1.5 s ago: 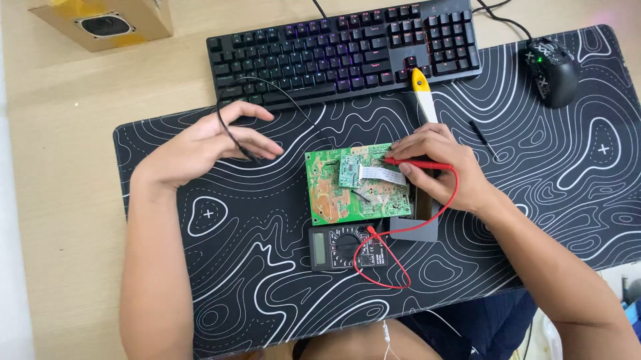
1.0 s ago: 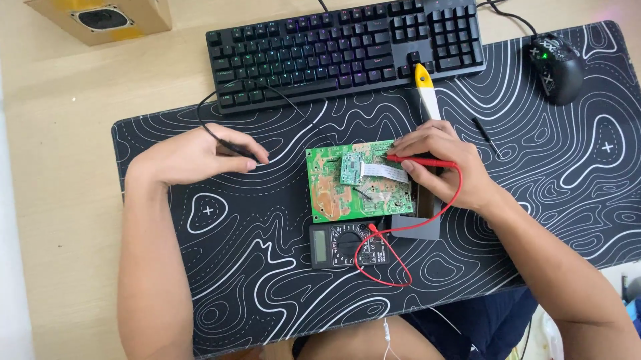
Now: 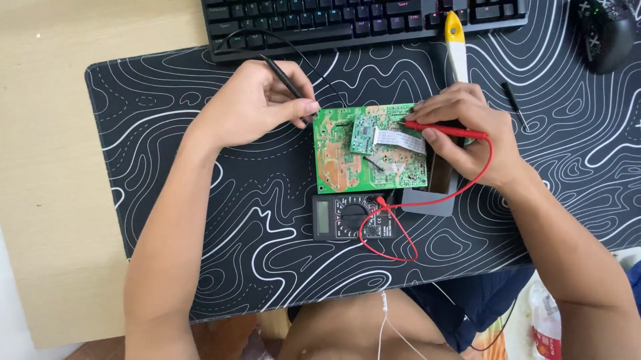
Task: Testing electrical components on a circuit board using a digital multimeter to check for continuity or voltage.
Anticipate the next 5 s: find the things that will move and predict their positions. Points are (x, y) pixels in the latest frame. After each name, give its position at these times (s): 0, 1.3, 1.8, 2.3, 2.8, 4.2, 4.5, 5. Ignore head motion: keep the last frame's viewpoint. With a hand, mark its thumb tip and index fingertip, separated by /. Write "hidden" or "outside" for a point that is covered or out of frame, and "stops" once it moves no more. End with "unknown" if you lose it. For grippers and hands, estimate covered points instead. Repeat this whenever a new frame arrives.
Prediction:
black multimeter probe: (287, 84) (315, 86) (287, 100) (308, 88) (316, 83) (314, 76) stops
left hand: (317, 107)/(310, 107) (326, 112)/(327, 104) (313, 128)/(324, 109) (318, 125)/(324, 109) (313, 124)/(323, 108) (320, 108)/(325, 112) stops

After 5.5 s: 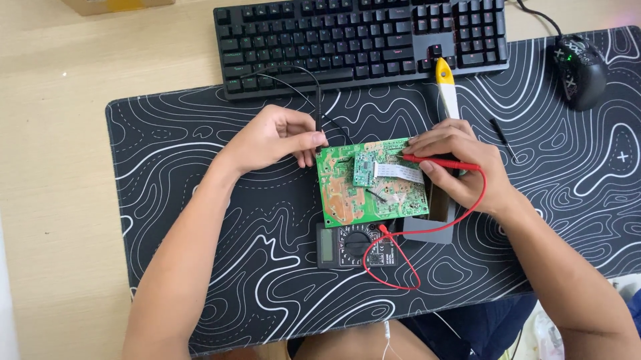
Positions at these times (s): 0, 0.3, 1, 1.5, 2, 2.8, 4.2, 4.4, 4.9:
black multimeter probe: (319, 115) (320, 115) (317, 115) (305, 122) (286, 140) (293, 132) stops
left hand: (324, 139)/(327, 145) (324, 139)/(326, 146) (323, 139)/(326, 144) (322, 146)/(327, 142) (321, 164)/(329, 139) (319, 167)/(328, 148) (327, 128)/(310, 162) (328, 119)/(304, 162) (329, 118)/(304, 159)

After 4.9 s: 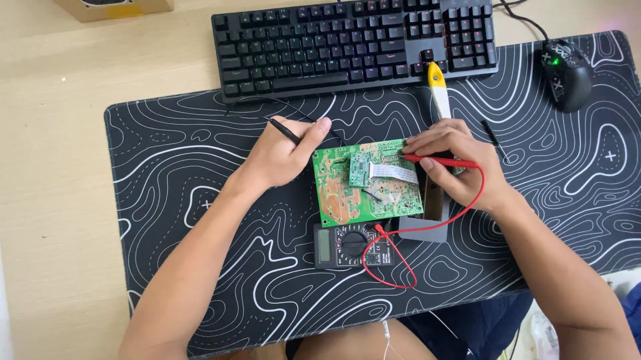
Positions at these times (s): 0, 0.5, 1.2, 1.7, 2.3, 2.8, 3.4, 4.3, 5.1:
left hand: (325, 121)/(301, 162) (327, 128)/(309, 167) (327, 135)/(321, 161) (328, 134)/(322, 162) (328, 134)/(321, 162) (326, 135)/(324, 159) (326, 134)/(323, 160) (327, 134)/(312, 167) (326, 134)/(310, 168)

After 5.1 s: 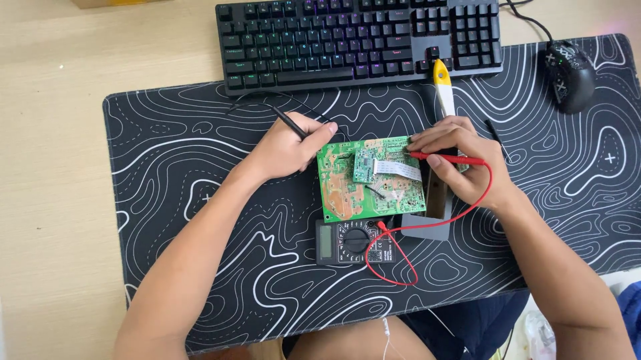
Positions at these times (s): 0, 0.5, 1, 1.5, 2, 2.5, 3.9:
left hand: (330, 129)/(314, 164) (331, 129)/(313, 163) (331, 128)/(314, 163) (331, 129)/(314, 163) (330, 130)/(314, 163) (330, 130)/(316, 162) (332, 129)/(328, 152)
right hand: (429, 156)/(423, 156) (430, 155)/(422, 155) (429, 156)/(421, 156) (420, 161)/(415, 159) (417, 163)/(413, 160) (422, 160)/(419, 158) (428, 159)/(424, 156)

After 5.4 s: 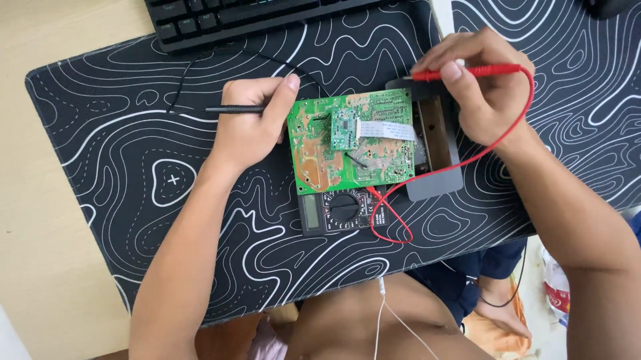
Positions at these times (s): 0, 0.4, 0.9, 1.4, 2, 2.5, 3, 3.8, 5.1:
black multimeter probe: (243, 109) (241, 123) (233, 119) (233, 119) (233, 119) (233, 119) (233, 119) (231, 115) (228, 112)
red multimeter probe: (463, 72) (447, 88) (446, 100) (429, 116) (430, 112) (435, 112) (435, 114) (425, 113) (583, 283)
small circuit board with white ribbon cable: (345, 129) (345, 129) (345, 129) (341, 136) (344, 152) stops
left hand: (295, 80)/(272, 127) (284, 87)/(278, 137) (319, 188)/(257, 205) (355, 150)/(347, 114) (353, 169)/(345, 131) (354, 178)/(345, 138) (291, 191)/(248, 209) (259, 111)/(280, 120) (273, 105)/(283, 146)
right hand: (448, 62)/(443, 67) (435, 75)/(427, 78) (429, 87)/(423, 94) (401, 116)/(397, 110) (403, 110)/(403, 109) (407, 110)/(405, 107) (406, 111)/(401, 109) (399, 112)/(390, 109) (596, 258)/(602, 267)

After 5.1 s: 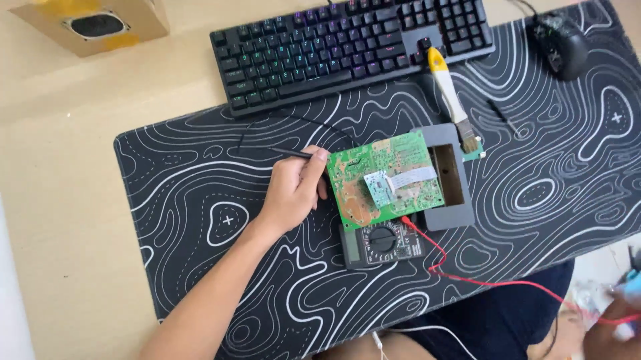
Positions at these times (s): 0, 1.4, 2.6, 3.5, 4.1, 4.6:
black multimeter probe: (298, 154) (305, 158) (300, 169) (296, 174) stops
red multimeter probe: (621, 321) (610, 343) (450, 152) (445, 158) stops
right hand: (624, 292)/(634, 302) (595, 319)/(580, 319) (430, 158)/(421, 147) (424, 165)/(416, 154) stops

